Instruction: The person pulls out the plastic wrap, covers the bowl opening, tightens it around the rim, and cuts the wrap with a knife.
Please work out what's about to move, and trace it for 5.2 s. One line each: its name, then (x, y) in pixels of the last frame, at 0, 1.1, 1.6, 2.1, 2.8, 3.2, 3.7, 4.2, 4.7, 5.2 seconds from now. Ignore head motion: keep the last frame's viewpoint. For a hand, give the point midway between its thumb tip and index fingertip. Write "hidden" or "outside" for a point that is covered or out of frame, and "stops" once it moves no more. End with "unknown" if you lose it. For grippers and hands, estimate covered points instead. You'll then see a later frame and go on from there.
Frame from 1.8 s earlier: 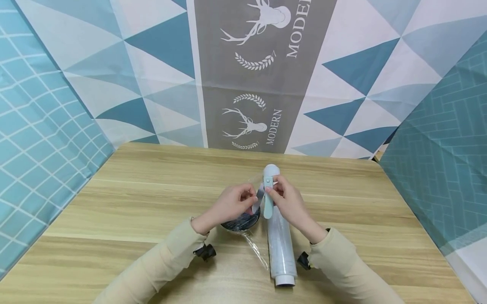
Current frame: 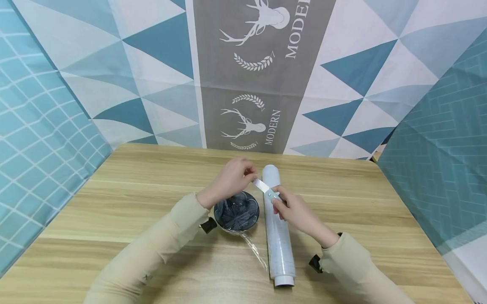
mint-green folding knife: (270, 194) (267, 186) (262, 183) (264, 187) (263, 186) (268, 196) (273, 215) (278, 223) (273, 221) (279, 241)
left hand: (252, 178) (240, 184) (241, 182) (242, 185) (244, 185) (244, 182) (244, 180) stops
right hand: (266, 200) (261, 186) (256, 185) (259, 189) (257, 187) (263, 199) (267, 216) (272, 223) (267, 220) (273, 244)

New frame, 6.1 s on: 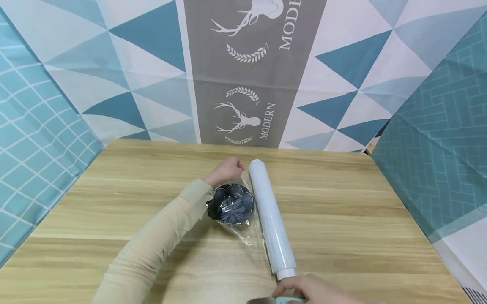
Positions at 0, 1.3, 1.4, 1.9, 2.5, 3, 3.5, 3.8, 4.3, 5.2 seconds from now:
mint-green folding knife: (282, 301) (309, 209) (309, 210) (306, 217) stops
clear sheet of plastic wrap: (245, 210) (244, 214) (245, 213) (243, 213) (243, 212) (242, 211) (240, 208) (237, 205) stops
left hand: (238, 172) (245, 183) (245, 187) (240, 193) (241, 188) (237, 185) (232, 184) (232, 181) (225, 183) (219, 187)
right hand: outside (306, 216) (306, 217) (302, 225) (300, 221) (285, 209) (251, 190) (242, 191) (245, 192) (247, 196)

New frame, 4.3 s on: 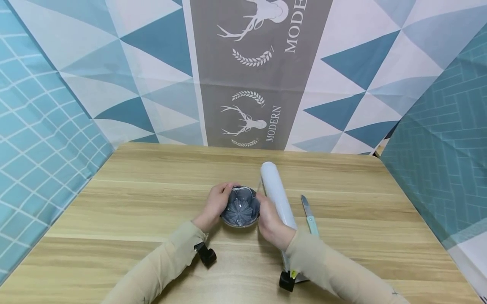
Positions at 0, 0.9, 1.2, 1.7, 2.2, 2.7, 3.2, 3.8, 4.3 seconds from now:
mint-green folding knife: (311, 220) (311, 220) (311, 220) (311, 220) (311, 220) (311, 220) (310, 222) (295, 196) (280, 189)
clear sheet of plastic wrap: (242, 207) (241, 208) (240, 209) (238, 212) (240, 220) stops
left hand: (231, 185) (224, 189) (218, 189) (216, 191) (223, 188) (240, 186) (253, 193) (253, 182) (249, 177)
right hand: (250, 194) (253, 198) (251, 197) (255, 190) (278, 194) (303, 221) (308, 228) (293, 199) (279, 192)

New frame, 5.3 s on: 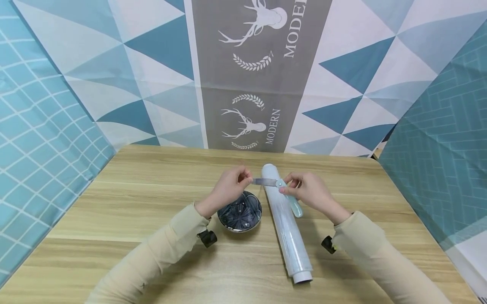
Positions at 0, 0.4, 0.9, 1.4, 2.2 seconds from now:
left hand: (247, 181) (250, 188) (260, 201) (262, 205) unknown

